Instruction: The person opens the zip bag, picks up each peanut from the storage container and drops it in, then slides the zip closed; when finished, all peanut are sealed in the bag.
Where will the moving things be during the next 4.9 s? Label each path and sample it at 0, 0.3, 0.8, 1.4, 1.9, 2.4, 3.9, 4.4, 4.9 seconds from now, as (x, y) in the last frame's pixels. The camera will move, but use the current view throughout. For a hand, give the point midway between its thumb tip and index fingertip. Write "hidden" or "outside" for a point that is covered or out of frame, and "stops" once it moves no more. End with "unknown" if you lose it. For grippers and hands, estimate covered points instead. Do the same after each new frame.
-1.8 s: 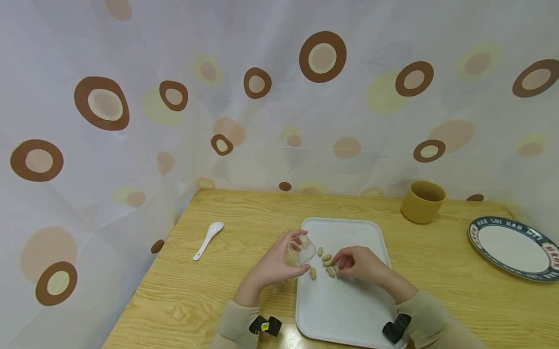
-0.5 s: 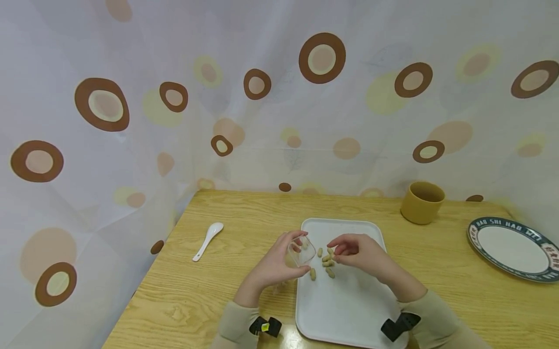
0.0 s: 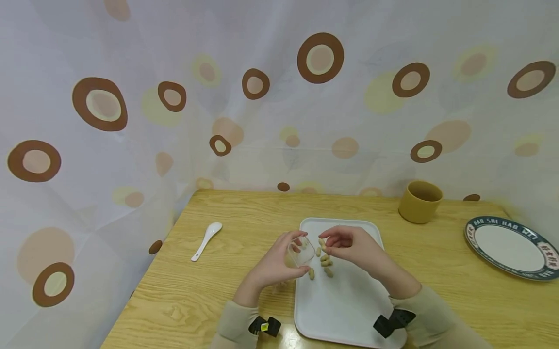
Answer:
peanut in shell: (322, 243) (315, 241) (306, 242) hidden hidden hidden hidden hidden hidden
peanut in shell: (324, 258) (324, 258) (324, 258) (324, 258) (324, 258) (324, 258) (324, 254) (324, 239) (312, 237)
right hand: (327, 242) (321, 239) (314, 238) (320, 230) (328, 237) (330, 248) (329, 250) (330, 235) (321, 234)

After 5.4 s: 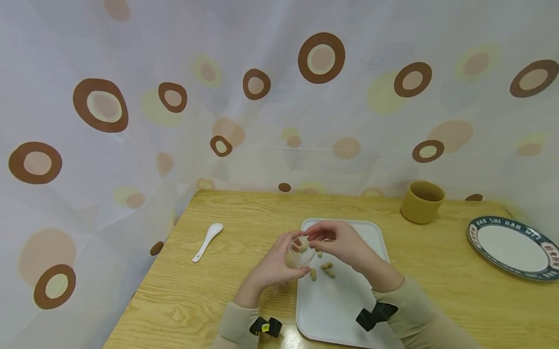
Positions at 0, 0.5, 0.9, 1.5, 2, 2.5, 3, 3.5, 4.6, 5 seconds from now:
peanut in shell: (327, 266) (327, 266) (327, 266) (327, 266) (326, 266) (328, 260) (329, 248) (322, 242) hidden hidden
right hand: (313, 238) (322, 234) (327, 242) (331, 256) (330, 261) (333, 256) (335, 244) (328, 239) (317, 235) (324, 234)

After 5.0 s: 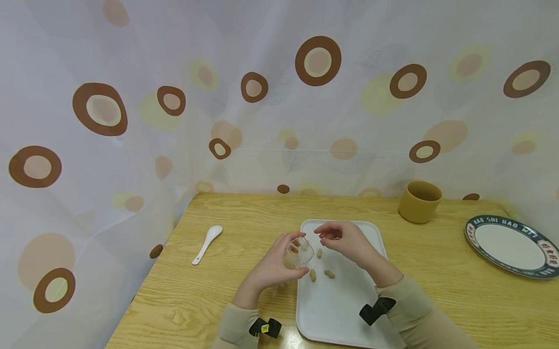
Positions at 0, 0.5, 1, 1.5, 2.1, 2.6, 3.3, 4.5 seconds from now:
peanut in shell: (320, 253) (320, 253) (320, 253) (320, 256) (323, 248) (320, 236) (306, 240) hidden
right hand: (323, 234) (327, 242) (325, 248) (327, 253) (327, 245) (325, 234) (315, 239) (321, 233)

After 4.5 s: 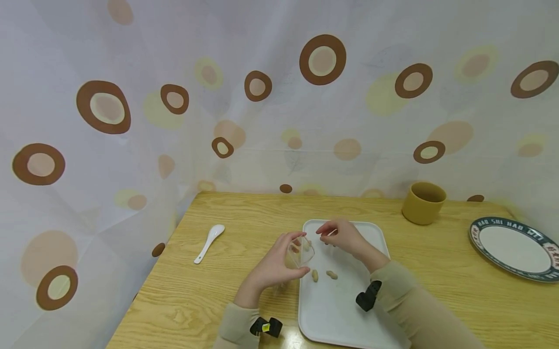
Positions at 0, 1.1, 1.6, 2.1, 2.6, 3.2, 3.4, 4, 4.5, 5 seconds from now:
peanut in shell: hidden (310, 245) (316, 246) (319, 233) (312, 232) (304, 241) (300, 244) hidden hidden hidden
right hand: (323, 233) (315, 241) (322, 242) (328, 233) (322, 233) (314, 241) (313, 242) (324, 241) (331, 250) (333, 258)

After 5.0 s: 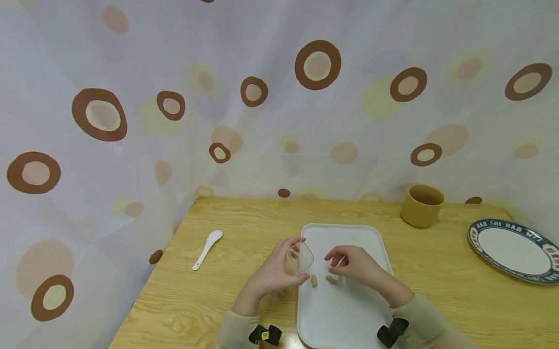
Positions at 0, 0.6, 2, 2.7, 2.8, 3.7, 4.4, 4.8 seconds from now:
peanut in shell: (331, 279) (330, 278) (326, 247) (302, 253) hidden hidden hidden hidden
right hand: (332, 262) (333, 272) (331, 246) (312, 251) (312, 249) (323, 258) (320, 270) (317, 274)

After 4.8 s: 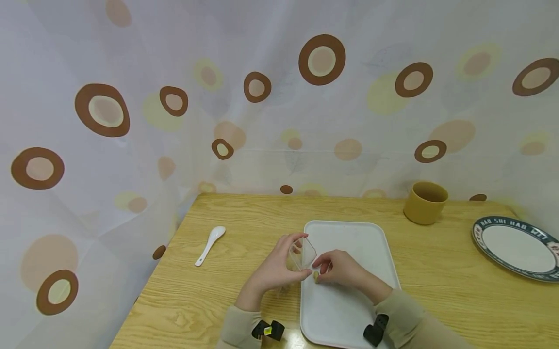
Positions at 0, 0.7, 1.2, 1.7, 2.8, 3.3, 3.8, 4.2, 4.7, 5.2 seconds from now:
clear zip bag: (301, 255) (302, 255) (302, 255) (301, 255) (302, 253) (304, 252) (305, 251) (315, 258) (326, 267) (325, 264)
peanut in shell: (316, 276) (324, 270) (328, 248) (318, 246) hidden hidden hidden hidden hidden hidden
left hand: (315, 249) (316, 249) (316, 250) (316, 249) (314, 247) (316, 247) (317, 244) (315, 234) (318, 244) (321, 243)
right hand: (320, 271) (329, 266) (333, 245) (325, 242) (317, 257) (315, 262) (317, 260) (334, 246) (350, 241) (348, 239)

